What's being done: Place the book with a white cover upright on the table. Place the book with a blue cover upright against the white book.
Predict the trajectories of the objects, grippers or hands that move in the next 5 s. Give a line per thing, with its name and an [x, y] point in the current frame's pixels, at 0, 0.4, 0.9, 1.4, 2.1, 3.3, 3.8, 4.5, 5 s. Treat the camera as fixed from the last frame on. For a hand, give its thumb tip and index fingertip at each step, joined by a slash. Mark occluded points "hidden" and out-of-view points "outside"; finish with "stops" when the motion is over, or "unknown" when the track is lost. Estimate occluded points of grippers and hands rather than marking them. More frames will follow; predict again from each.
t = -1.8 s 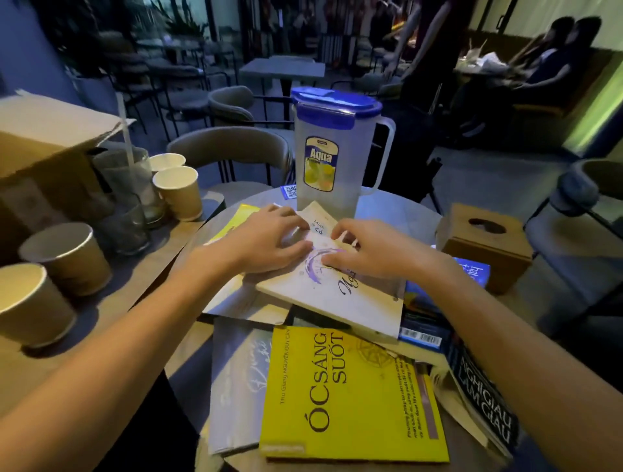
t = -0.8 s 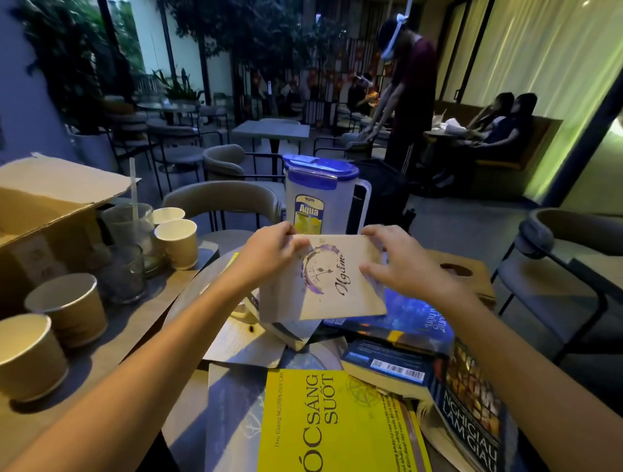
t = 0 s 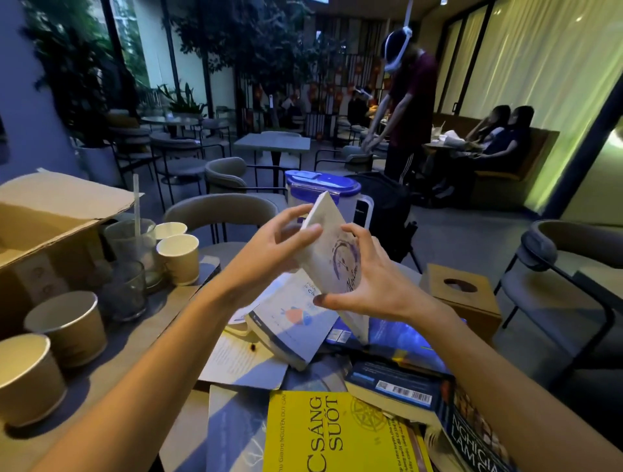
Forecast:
white book with purple circle design: [334, 261] [378, 242] [382, 243] [377, 246] [376, 252] stops
blue book: [394, 341] [394, 341] [394, 341] [394, 341] [394, 341] [406, 338] [408, 296] [387, 275] [384, 264]
left hand: [319, 229]/[317, 202] [371, 222]/[374, 182] [375, 227]/[373, 200] [369, 235]/[369, 207] [358, 245]/[361, 234] [407, 356]/[409, 328] [403, 302]/[407, 271] [387, 277]/[376, 269] [380, 269]/[360, 244]
right hand: [317, 301]/[341, 225] [350, 263]/[392, 198] [356, 259]/[392, 206] [361, 267]/[390, 215] [363, 263]/[380, 223] [438, 324]/[437, 327] [438, 258]/[424, 250] [399, 242]/[386, 222] [369, 262]/[382, 209]

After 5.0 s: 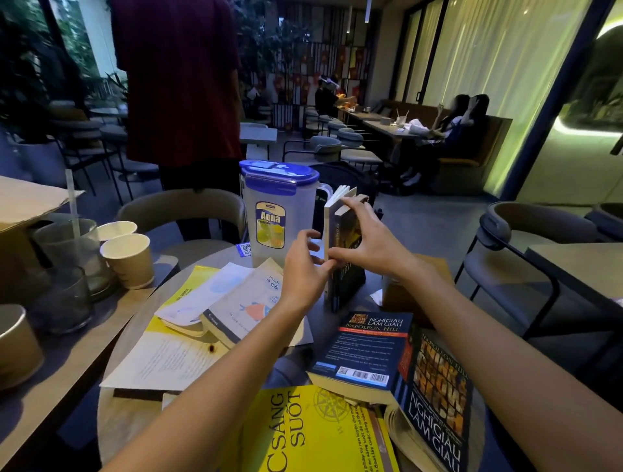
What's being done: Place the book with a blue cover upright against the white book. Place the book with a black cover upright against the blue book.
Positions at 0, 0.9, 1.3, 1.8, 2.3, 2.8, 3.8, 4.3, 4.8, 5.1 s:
blue book: [344, 253] [342, 249] [347, 246] [347, 246] [347, 246] [347, 246] [347, 246] [347, 246] [341, 231] [344, 233]
black book with red spine label: [404, 368] [404, 368] [404, 368] [424, 396] [383, 367] [329, 303] [354, 274] [349, 271] [349, 263] [350, 261]
left hand: [342, 258]/[321, 234] [332, 251]/[323, 244] [366, 292]/[355, 297] [420, 375]/[383, 340] [377, 335]/[364, 328] [313, 267]/[318, 261] [357, 293]/[344, 270] [336, 273]/[319, 237] [331, 258]/[330, 226] [333, 258]/[331, 224]
right hand: [330, 251]/[341, 197] [328, 251]/[346, 191] [374, 285]/[377, 283] [392, 318]/[394, 312] [380, 273]/[377, 275] [351, 259]/[347, 237] [356, 267]/[351, 228] [336, 271]/[346, 220] [342, 264]/[346, 220] [342, 263]/[349, 219]

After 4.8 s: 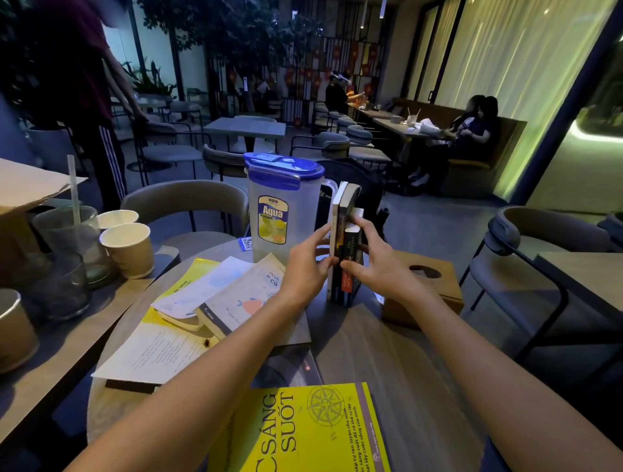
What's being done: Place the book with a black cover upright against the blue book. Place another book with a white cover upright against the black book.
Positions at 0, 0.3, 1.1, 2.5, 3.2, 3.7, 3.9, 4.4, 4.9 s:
white book with orange and blue illustration: [248, 300] [248, 300] [248, 300] [238, 265] [315, 285] [364, 271] [366, 265] [364, 258] [364, 253]
left hand: [333, 256]/[333, 223] [335, 257]/[335, 221] [313, 250]/[312, 243] [222, 258]/[218, 249] [300, 278]/[307, 268] [364, 277]/[358, 269] [366, 269]/[351, 268] [348, 263]/[314, 230] [350, 270]/[337, 237]
right hand: [344, 263]/[350, 217] [345, 262]/[353, 217] [339, 241]/[349, 198] [276, 228]/[286, 208] [337, 218]/[327, 217] [387, 221]/[374, 214] [381, 232]/[370, 207] [344, 262]/[380, 193] [347, 272]/[361, 223]

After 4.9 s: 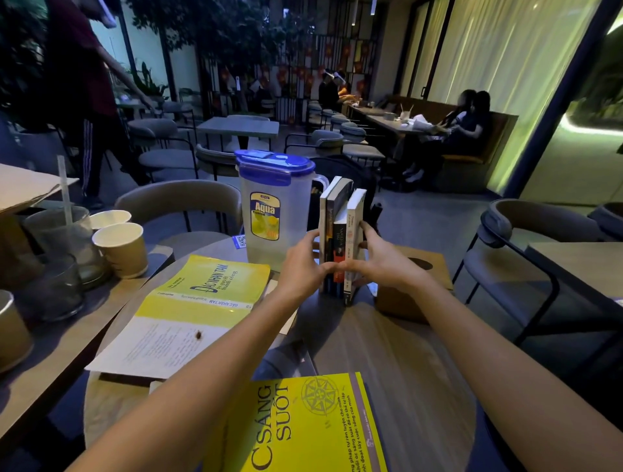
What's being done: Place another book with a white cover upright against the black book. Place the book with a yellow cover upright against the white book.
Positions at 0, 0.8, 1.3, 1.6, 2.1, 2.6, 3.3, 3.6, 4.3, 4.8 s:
white book with orange and blue illustration: [354, 246] [353, 244] [352, 220] stops
yellow book with compass design: [300, 428] [300, 428] [300, 428] [300, 428] [303, 417] [310, 311] [355, 257] [361, 255] [363, 253] [361, 250]
left hand: [342, 263]/[329, 232] [331, 255]/[322, 233] [295, 281]/[294, 282] [298, 370]/[297, 362] [288, 375]/[273, 374] [263, 304]/[272, 290] [346, 238]/[350, 229] [363, 228]/[359, 214] [368, 243]/[362, 235] [359, 247]/[356, 244]
right hand: [339, 265]/[352, 217] [343, 260]/[357, 217] [297, 270]/[305, 264] [296, 385]/[307, 357] [316, 370]/[312, 363] [345, 296]/[343, 295] [356, 255]/[368, 217] [341, 276]/[364, 217] [349, 262]/[365, 222] [354, 265]/[367, 217]

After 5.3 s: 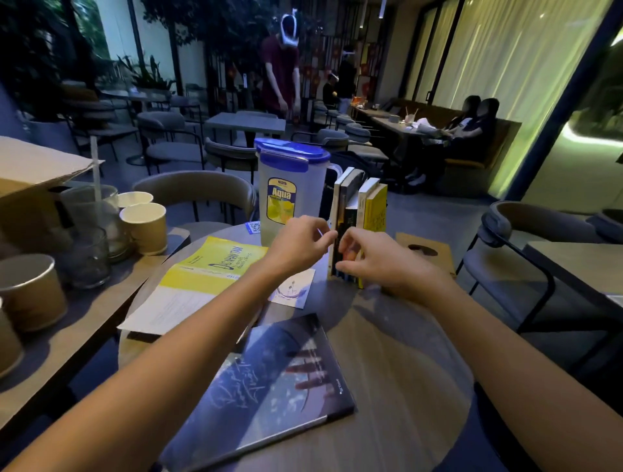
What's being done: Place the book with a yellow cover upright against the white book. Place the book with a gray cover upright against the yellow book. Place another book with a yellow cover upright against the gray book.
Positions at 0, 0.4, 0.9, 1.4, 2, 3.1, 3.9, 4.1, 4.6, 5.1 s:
gray book with hand picture: [265, 384] [265, 384] [266, 385] [327, 376] [331, 286] [386, 234] [390, 231] [387, 230] [372, 239] [372, 239]
yellow and white book: [200, 282] [200, 282] [200, 282] [200, 282] [200, 282] [200, 282] [200, 282] [200, 282] [200, 282] [223, 292]
left hand: [336, 230]/[330, 243] [295, 337]/[291, 316] [290, 373]/[278, 336] [315, 345]/[298, 322] [286, 303]/[286, 305] [376, 239]/[376, 221] [383, 246]/[378, 208] [382, 242]/[373, 209] [329, 231]/[327, 227] [208, 269]/[207, 267]
right hand: [337, 264]/[342, 252] [290, 341]/[286, 309] [288, 354]/[295, 327] [345, 334]/[342, 316] [370, 272]/[366, 268] [402, 217]/[390, 199] [387, 185]/[376, 199] [386, 184]/[378, 196] [370, 168]/[374, 155] [257, 274]/[260, 261]

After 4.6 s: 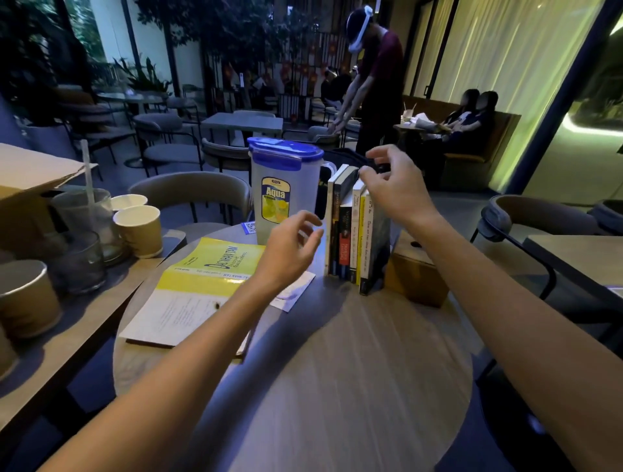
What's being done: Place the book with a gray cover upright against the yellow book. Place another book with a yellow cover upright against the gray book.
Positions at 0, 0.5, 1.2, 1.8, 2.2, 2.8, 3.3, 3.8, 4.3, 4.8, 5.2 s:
yellow and white book: [200, 287] [218, 294] [211, 287] [262, 268] [277, 277] [296, 284] [297, 295] [376, 242] [389, 235] [386, 249] [385, 249]
left hand: [323, 230]/[321, 225] [203, 271]/[202, 269] [185, 238]/[193, 218] [257, 234]/[246, 189] [268, 239]/[263, 213] [322, 281]/[298, 221] [311, 288]/[305, 243] [379, 229]/[381, 182] [398, 227]/[400, 192] [390, 244]/[391, 210] [382, 243]/[385, 207]
right hand: [362, 165]/[367, 151] [252, 275]/[255, 262] [240, 282]/[258, 273] [266, 259]/[270, 248] [296, 252]/[299, 257] [315, 239]/[295, 218] [325, 244]/[297, 235] [411, 183]/[382, 171] [415, 189]/[395, 178] [403, 212]/[386, 200] [398, 217]/[392, 189]

